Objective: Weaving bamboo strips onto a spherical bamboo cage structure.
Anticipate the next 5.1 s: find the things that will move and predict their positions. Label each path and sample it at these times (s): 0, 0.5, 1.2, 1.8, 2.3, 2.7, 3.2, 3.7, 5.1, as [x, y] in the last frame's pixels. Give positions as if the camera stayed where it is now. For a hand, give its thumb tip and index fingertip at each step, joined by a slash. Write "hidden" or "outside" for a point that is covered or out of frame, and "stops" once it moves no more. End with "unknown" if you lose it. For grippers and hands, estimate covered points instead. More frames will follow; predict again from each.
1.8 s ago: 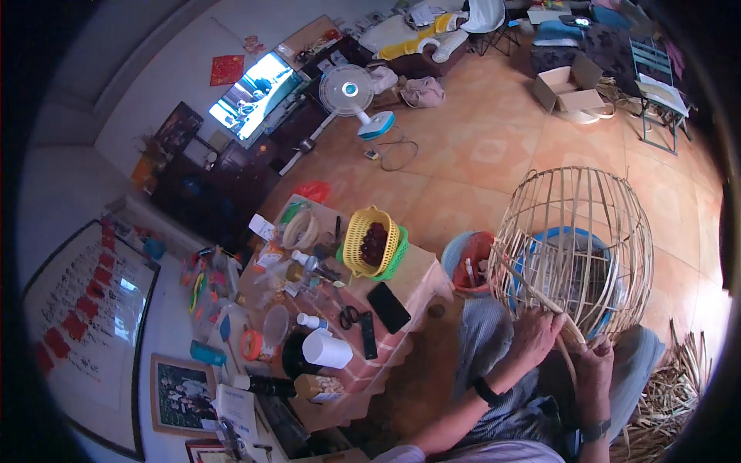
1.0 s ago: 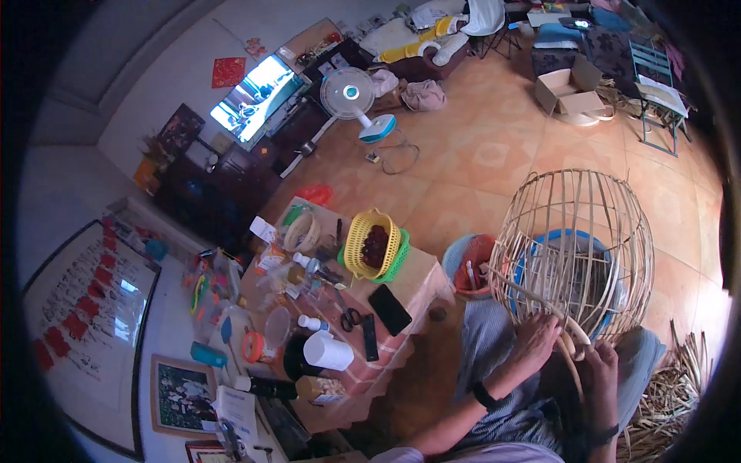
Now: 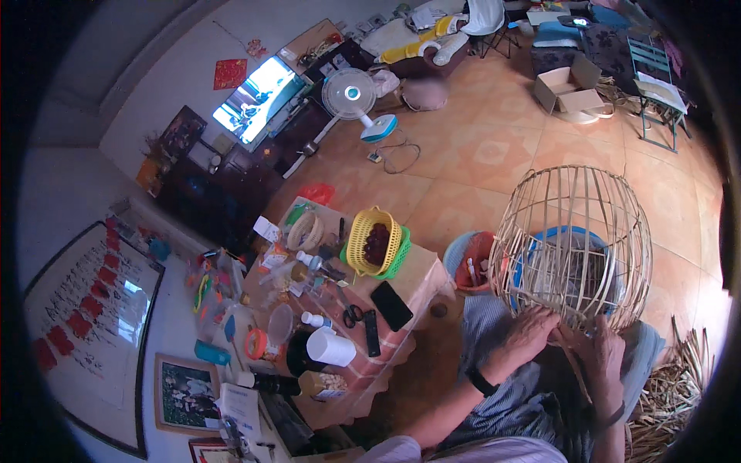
round bamboo cage frame: [571, 248] [583, 256] [584, 254] [582, 252] [581, 253] [582, 252] [582, 254] [587, 254] [591, 257]
short dried weaving strip: [579, 338] [574, 370] [621, 321] [582, 313] [566, 312] [554, 310] [561, 305] [572, 316] [590, 345]
long dried weaving strip: [575, 370] [625, 356] [619, 359] [624, 350] [625, 414] [625, 425] [611, 421] [613, 438] [587, 384]
left hand: [550, 325]/[554, 323] [532, 318]/[549, 308] [546, 337]/[561, 314] [553, 333]/[554, 321] [545, 341]/[557, 327] [543, 326]/[551, 313] [546, 316]/[550, 308] [553, 322]/[548, 316] [558, 330]/[572, 319]
right hand: [588, 333]/[597, 329] [633, 367]/[628, 369] [599, 312]/[589, 312] [571, 316]/[573, 303] [565, 328]/[570, 314] [563, 326]/[574, 308] [572, 334]/[588, 325] [574, 339]/[584, 332] [611, 356]/[617, 354]

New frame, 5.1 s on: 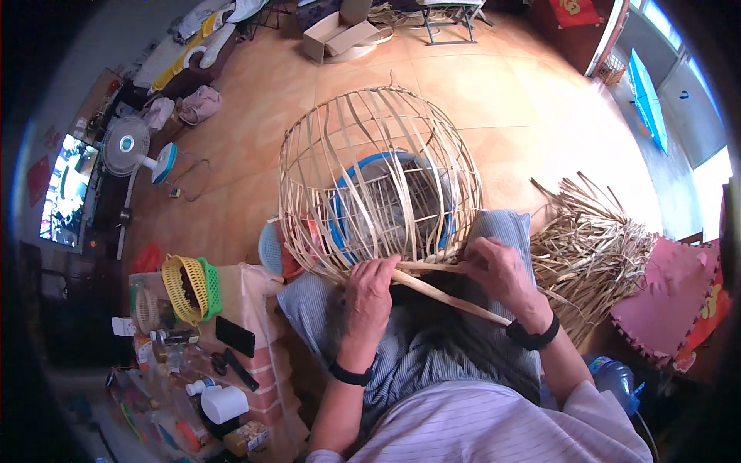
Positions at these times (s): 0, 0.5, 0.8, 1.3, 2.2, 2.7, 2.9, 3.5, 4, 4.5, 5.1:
round bamboo cage frame: [381, 183] [381, 182] [383, 187] [383, 187] [382, 186] [385, 187] [384, 188] [381, 185] [392, 184] [383, 186] [359, 191]
long dried weaving strip: [457, 303] [437, 285] [498, 278] [543, 288] [531, 296] [530, 299] [526, 300] [515, 304] [547, 283] [323, 441] [323, 441]
flat dried weaving strip: hidden hidden hidden hidden hidden hidden hidden [560, 330] [560, 336] [580, 323] [536, 293]
left hand: [386, 272]/[395, 253] [388, 268]/[392, 257] [375, 271]/[381, 259] [362, 268]/[363, 254] [351, 268]/[352, 255] [352, 266]/[351, 251] [349, 266]/[348, 252] [345, 265]/[344, 252] [359, 271]/[361, 260] [330, 288]/[337, 282] [467, 330]/[465, 324]
right hand: [468, 263]/[475, 258] [445, 301]/[451, 293] [518, 296]/[520, 293] [565, 325]/[564, 325] [521, 323]/[527, 313] [533, 327]/[537, 320] [538, 336]/[540, 331] [540, 342]/[547, 340] [539, 350]/[539, 349] [577, 330]/[570, 325] [500, 312]/[501, 301]

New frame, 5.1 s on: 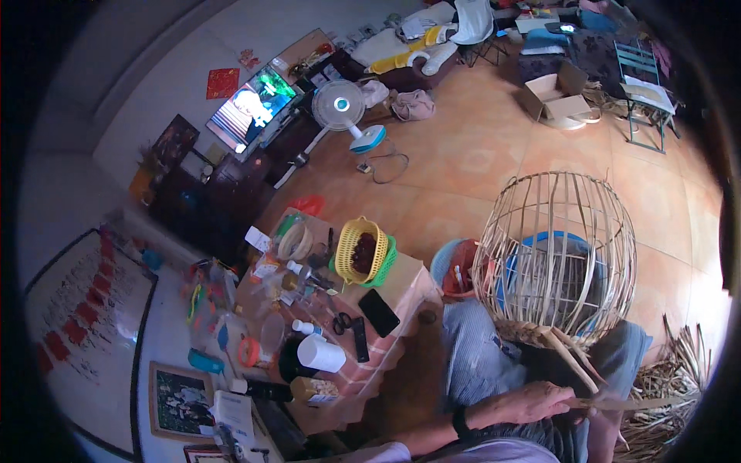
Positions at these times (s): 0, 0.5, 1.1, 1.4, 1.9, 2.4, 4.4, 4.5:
flat dried weaving strip: [625, 404] [620, 391] [659, 341] [656, 333] [652, 346] [595, 394] stops
left hand: [566, 407]/[567, 403] [562, 393]/[561, 386] [591, 394]/[588, 389] [587, 394]/[580, 394] [576, 406]/[563, 408] [526, 412]/[517, 415] [528, 406]/[519, 403] [527, 401]/[520, 398]
right hand: [594, 407]/[598, 400] [622, 387]/[616, 389] [647, 346]/[634, 350] [637, 349]/[626, 357] [640, 359]/[631, 364] [677, 350]/[669, 348] [671, 367]/[665, 372] [670, 370]/[662, 374]

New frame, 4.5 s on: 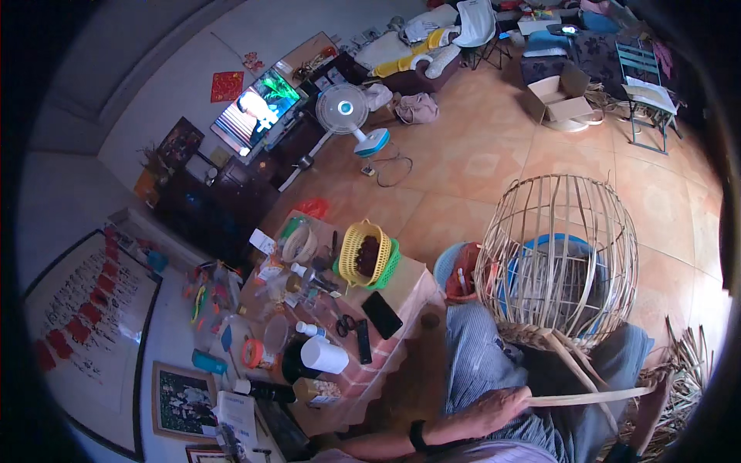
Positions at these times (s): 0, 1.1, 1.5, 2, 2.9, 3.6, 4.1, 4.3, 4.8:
short dried weaving strip: [581, 359] [581, 332] hidden hidden hidden hidden hidden hidden hidden
long dried weaving strip: [587, 381] [612, 416] [609, 418] [604, 407] [601, 408] [605, 415] [606, 416] [606, 416] [565, 355]
flat dried weaving strip: [593, 398] [619, 400] [620, 395] [618, 387] [605, 396] [619, 384] [622, 372] [620, 378] [624, 384]
left hand: [527, 404]/[520, 400] [536, 339]/[541, 321] [539, 330]/[543, 321] [544, 330]/[546, 326] [549, 326]/[553, 312] [543, 335]/[548, 323] [545, 338]/[552, 325] [547, 335]/[553, 324] [548, 329]/[555, 321]
right hand: [671, 371]/[663, 376] [570, 361]/[576, 353] [567, 338]/[576, 333] [557, 337]/[567, 335] [558, 332]/[562, 326] [557, 339]/[560, 334] [560, 338]/[564, 336] [558, 341]/[562, 334] [569, 351]/[580, 348]

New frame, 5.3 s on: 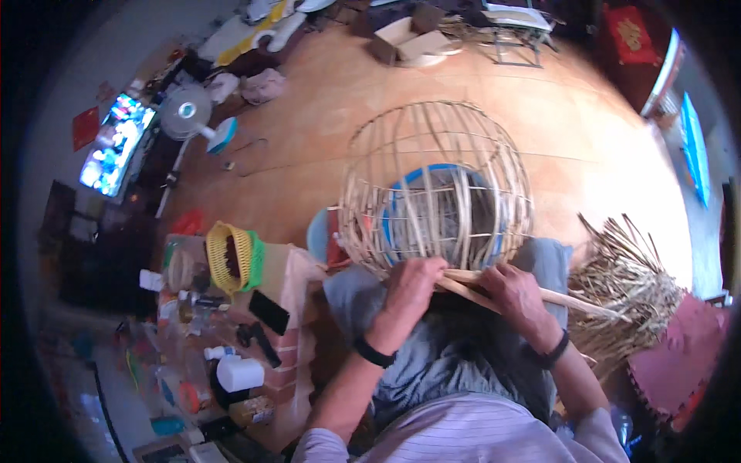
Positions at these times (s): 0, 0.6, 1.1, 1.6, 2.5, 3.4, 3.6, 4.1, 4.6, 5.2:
round bamboo cage frame: [437, 191] [440, 191] [438, 189] [421, 187] stops
long dried weaving strip: [472, 296] [445, 288] [492, 299] [538, 211] [473, 196] [409, 222] [405, 214] [403, 228] [468, 263] [478, 265]
flat dried weaving strip: [556, 297] [531, 288] [558, 291] [557, 303] [564, 283] [559, 306] [556, 315] [575, 344] hidden hidden
left hand: [438, 274]/[441, 268] [430, 272]/[439, 263] [434, 282]/[448, 269] [441, 269]/[444, 265] [451, 277]/[449, 256] [456, 278]/[453, 264] [455, 281]/[453, 268] [452, 277]/[450, 266] [454, 268]/[450, 265] [458, 268]/[453, 264]
right hand: [485, 292]/[489, 284] [453, 310]/[460, 300] [486, 269]/[465, 274] [486, 253]/[482, 244] [460, 248]/[468, 248] [453, 257]/[453, 248] [451, 257]/[452, 246] [456, 270]/[466, 256] [464, 272]/[474, 269] [477, 267]/[486, 265]

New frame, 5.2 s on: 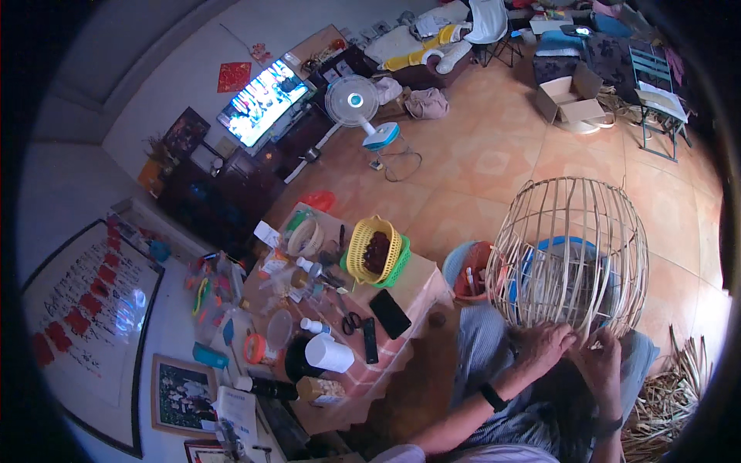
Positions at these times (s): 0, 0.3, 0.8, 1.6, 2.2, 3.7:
long dried weaving strip: [588, 340] [596, 341] [612, 334] [643, 367] [644, 366] [636, 355]
flat dried weaving strip: hidden hidden [594, 380] [587, 382] [588, 385] [581, 366]
left hand: [573, 338]/[569, 333] [575, 335]/[570, 332] [570, 334]/[566, 335] [566, 340]/[582, 315] [570, 343]/[573, 336] [569, 336]/[574, 334]
right hand: [587, 342]/[594, 342] [588, 362]/[601, 359] [603, 357]/[610, 327] [620, 365]/[609, 371] [621, 361]/[610, 367] [587, 384]/[591, 380]

